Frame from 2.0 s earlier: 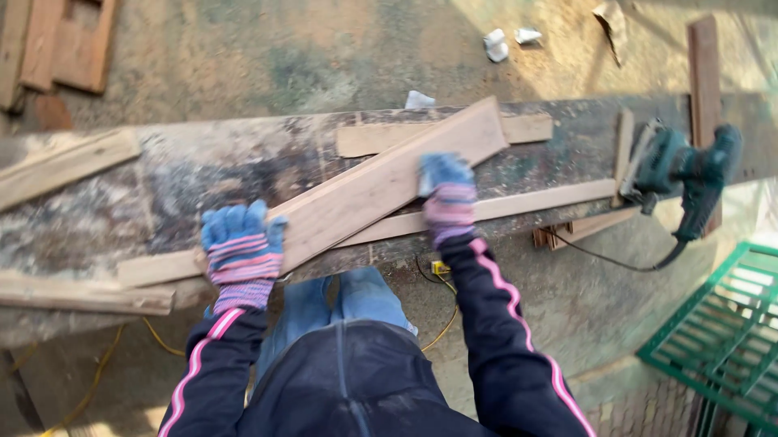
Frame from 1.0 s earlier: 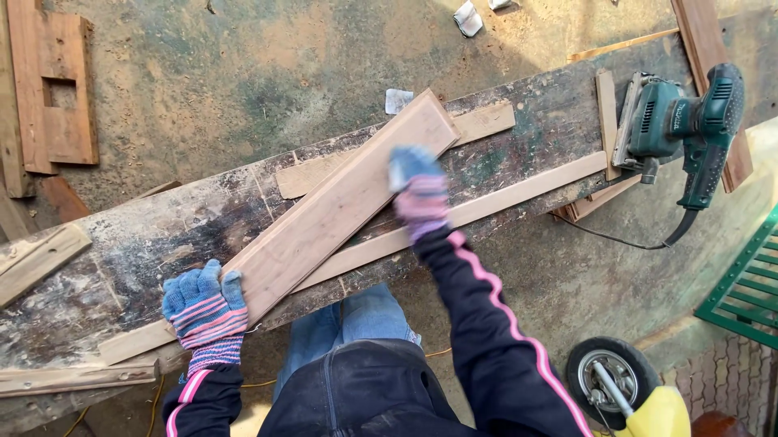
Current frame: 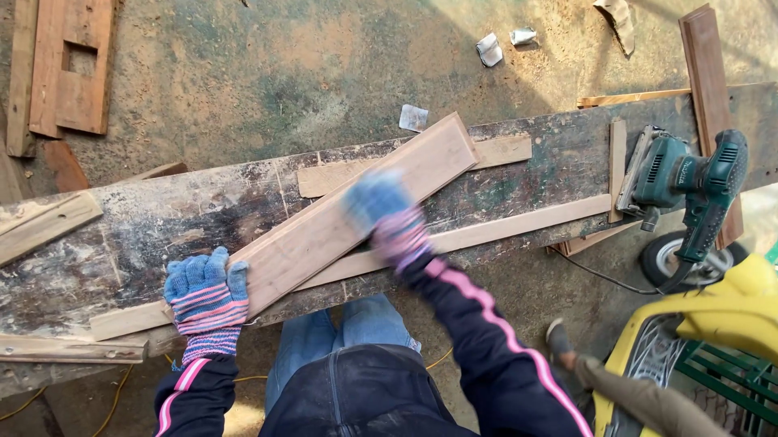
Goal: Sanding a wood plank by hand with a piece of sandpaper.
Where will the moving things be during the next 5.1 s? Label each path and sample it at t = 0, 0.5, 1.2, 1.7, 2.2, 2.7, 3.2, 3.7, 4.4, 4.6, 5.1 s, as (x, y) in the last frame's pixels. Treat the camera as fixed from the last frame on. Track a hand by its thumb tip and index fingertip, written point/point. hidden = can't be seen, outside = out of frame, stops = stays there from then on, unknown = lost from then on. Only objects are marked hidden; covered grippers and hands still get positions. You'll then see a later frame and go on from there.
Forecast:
wide pale wooden plank: (343, 218) (330, 232) (319, 244) (323, 245) (318, 248) (315, 253) (319, 251) (320, 256) (323, 253) (328, 248) (332, 233)
folded piece of sandpaper: (362, 203) (373, 181) (450, 148) (446, 176) (451, 202) (452, 210) (459, 190) (402, 209) (452, 176) (300, 268) (306, 261)
left hand: (246, 267)/(224, 252) (242, 270)/(219, 253) (241, 272)/(217, 257) (240, 275)/(217, 259) (239, 276)/(216, 260) (237, 280)/(214, 264) (238, 278)/(217, 264) (241, 282)/(219, 266) (240, 276)/(219, 263) stops
right hand: (362, 214)/(356, 194) (386, 198)/(368, 175) (428, 161)/(427, 142) (431, 194)/(429, 169) (433, 214)/(423, 196) (437, 227)/(429, 208) (449, 205)/(439, 184) (394, 227)/(375, 206) (435, 197)/(435, 181) (320, 282)/(302, 261) (312, 283)/(299, 263)

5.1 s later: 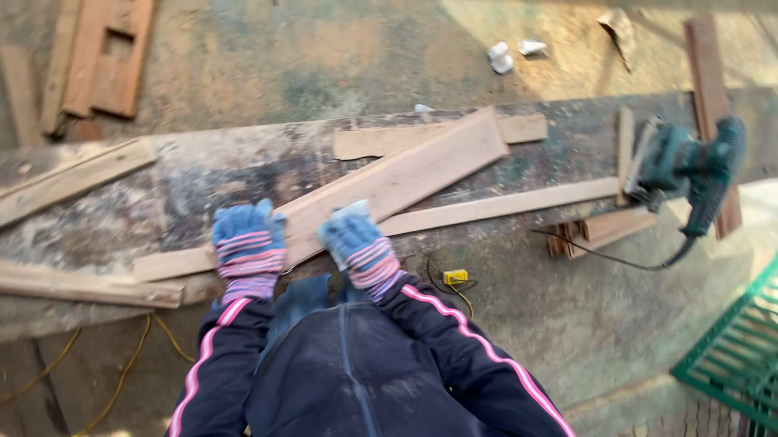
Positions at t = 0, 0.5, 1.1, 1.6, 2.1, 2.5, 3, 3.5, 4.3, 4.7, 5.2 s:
wide pale wooden plank: (372, 192) (389, 196) (370, 207) (372, 204) (367, 208) (358, 209) (351, 209) (360, 202) (343, 213) (337, 213) (336, 211)
folded piece of sandpaper: (345, 218) (492, 157) (324, 247) (319, 250) (324, 249) (320, 252) (355, 224) (354, 223) (352, 222) (433, 172) (466, 152)
left hand: (283, 222)/(268, 206) (306, 226)/(273, 196) (283, 239)/(218, 213) (281, 240)/(232, 211) (277, 244)/(241, 214) (275, 243)/(236, 212) (280, 239)/(240, 210) (275, 237)/(248, 211) (334, 209)/(307, 180) stops
right hand: (350, 240)/(339, 219) (495, 177)/(482, 153) (344, 271)/(325, 272) (338, 271)/(317, 271) (333, 281)/(311, 278) (322, 280)/(297, 280) (354, 254)/(331, 256) (268, 311)/(242, 298) (364, 256)/(344, 250) (430, 205)/(416, 201) (464, 181)/(452, 179)

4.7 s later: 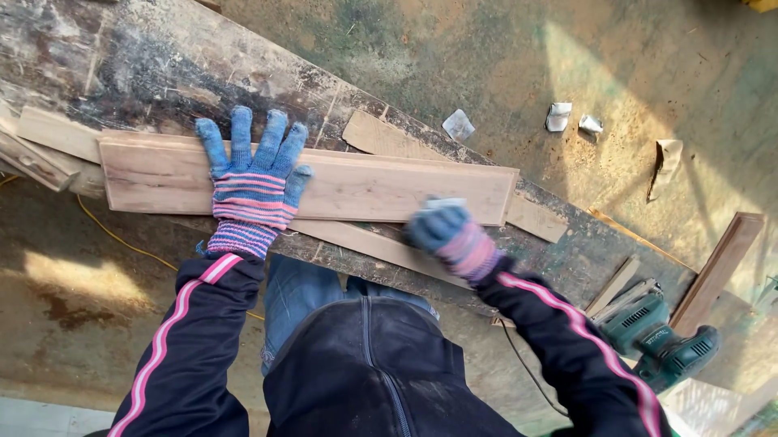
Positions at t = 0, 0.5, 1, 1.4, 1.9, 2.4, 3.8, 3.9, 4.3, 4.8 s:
wide pale wooden plank: (311, 185) (312, 183) (309, 179) (310, 178) (303, 178) (306, 176) (302, 179) (305, 177) (322, 185) (326, 193)
folded piece of sandpaper: (441, 206) (489, 206) (504, 203) (490, 200) (484, 197) (460, 197) (487, 198) (417, 194) (381, 207) (267, 210)
left hand: (307, 179)/(301, 133) (307, 174)/(298, 130) (303, 171)/(292, 127) (304, 169)/(291, 128) (300, 168)/(288, 129) (300, 167)/(289, 126) (302, 169)/(288, 130) (300, 167)/(289, 126) (243, 165)/(231, 127) (212, 110)/(187, 104)
right hand: (416, 236)/(404, 225) (466, 232)/(456, 224) (474, 230)/(463, 217) (466, 229)/(453, 216) (462, 226)/(446, 213) (444, 225)/(426, 212) (464, 228)/(453, 215) (398, 229)/(386, 213) (363, 238)/(350, 223) (244, 245)/(224, 229)

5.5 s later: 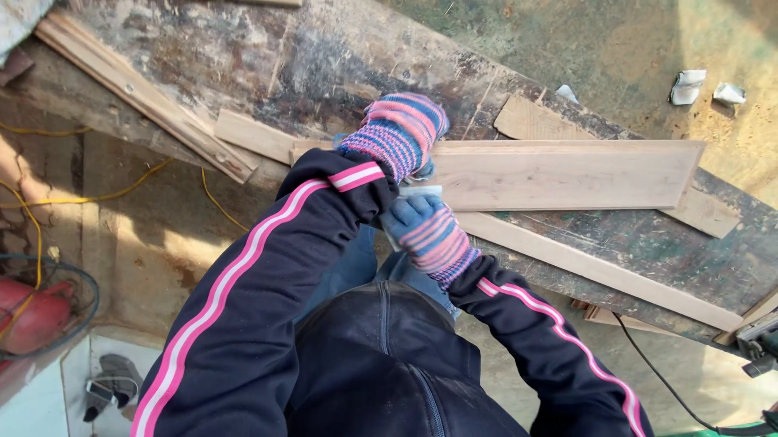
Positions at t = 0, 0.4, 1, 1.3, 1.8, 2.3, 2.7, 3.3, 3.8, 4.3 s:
wide pale wooden plank: (496, 176) (485, 177) (468, 179) (462, 181) (471, 180) (500, 159) (512, 166) (416, 31) (452, 140) (463, 155)
folded piece of sandpaper: (416, 197) (457, 196) (520, 195) (550, 199) (636, 207) (746, 195) (738, 293) (763, 277) (751, 256) (466, 179)
left hand: (399, 102)/(376, 97) (389, 103)/(366, 101) (436, 159)/(436, 138) (438, 160)/(436, 139) (445, 160)/(442, 141) (465, 144)/(459, 121) (509, 190)/(508, 121) (392, 104)/(367, 101) (466, 185)/(437, 180) (355, 149)/(329, 118)
right hand: (390, 230)/(384, 220) (425, 232)/(415, 214) (502, 230)/(489, 208) (525, 230)/(518, 214) (596, 227)/(598, 215) (728, 198)/(728, 192) (730, 286)/(745, 278) (763, 277)/(777, 278) (751, 254)/(772, 252) (467, 204)/(449, 190)

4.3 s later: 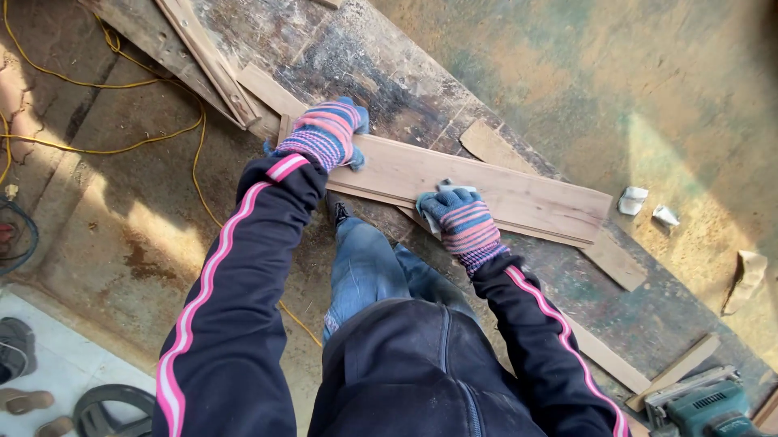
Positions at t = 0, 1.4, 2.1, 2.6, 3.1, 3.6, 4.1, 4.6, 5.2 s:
folded piece of sandpaper: (442, 197) (358, 159) hidden hidden (392, 177) (412, 185) (489, 207) (555, 225) (576, 229)
left hand: (356, 156)/(342, 126) (371, 138)/(374, 121) (371, 150)/(367, 116) (372, 149)/(368, 116) (369, 148)/(367, 122) (375, 153)/(368, 125) (397, 160)/(397, 143) (421, 146)/(404, 142) (421, 149)/(402, 146)
right hand: (438, 219)/(426, 203) (328, 185)/(325, 164) (325, 206)/(323, 203) (361, 201)/(350, 180) (376, 204)/(367, 181) (388, 211)/(383, 186) (463, 225)/(459, 206) (527, 239)/(526, 219) (540, 241)/(542, 224)

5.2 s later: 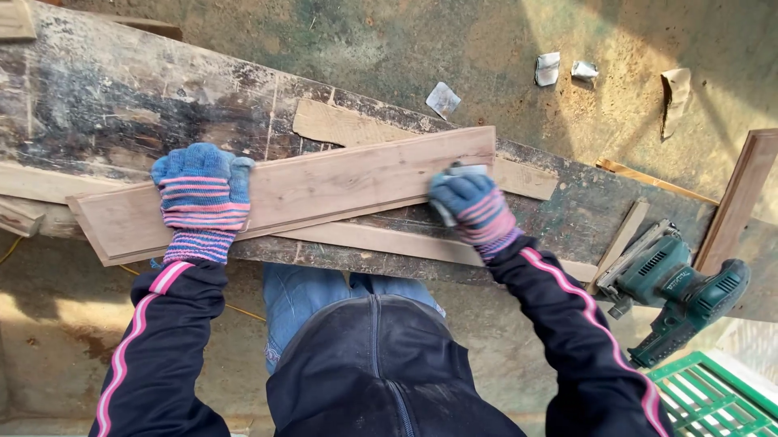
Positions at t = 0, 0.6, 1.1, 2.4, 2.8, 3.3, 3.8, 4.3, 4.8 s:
wide pale wooden plank: (294, 192) (300, 191) (296, 194) (335, 182) (334, 186) (317, 189) (298, 191) stops
folded piece of sandpaper: (457, 180) (438, 180) (462, 181) (247, 220) (244, 219) (240, 219) (342, 203) (414, 189) (448, 178)
left hand: (249, 168)/(227, 173) (245, 165)/(224, 175) (246, 165)/(228, 173) (231, 150)/(212, 140) (233, 142)/(202, 128) (204, 133)/(179, 129) (236, 189)/(221, 173) (244, 173)/(224, 176) (245, 174)/(223, 178)
right hand: (427, 206)/(420, 190) (421, 209)/(412, 192) (442, 209)/(435, 191) (243, 251)/(220, 235) (221, 251)/(214, 242) (221, 247)/(210, 230) (318, 225)/(314, 212) (388, 209)/(385, 196) (423, 201)/(420, 189)

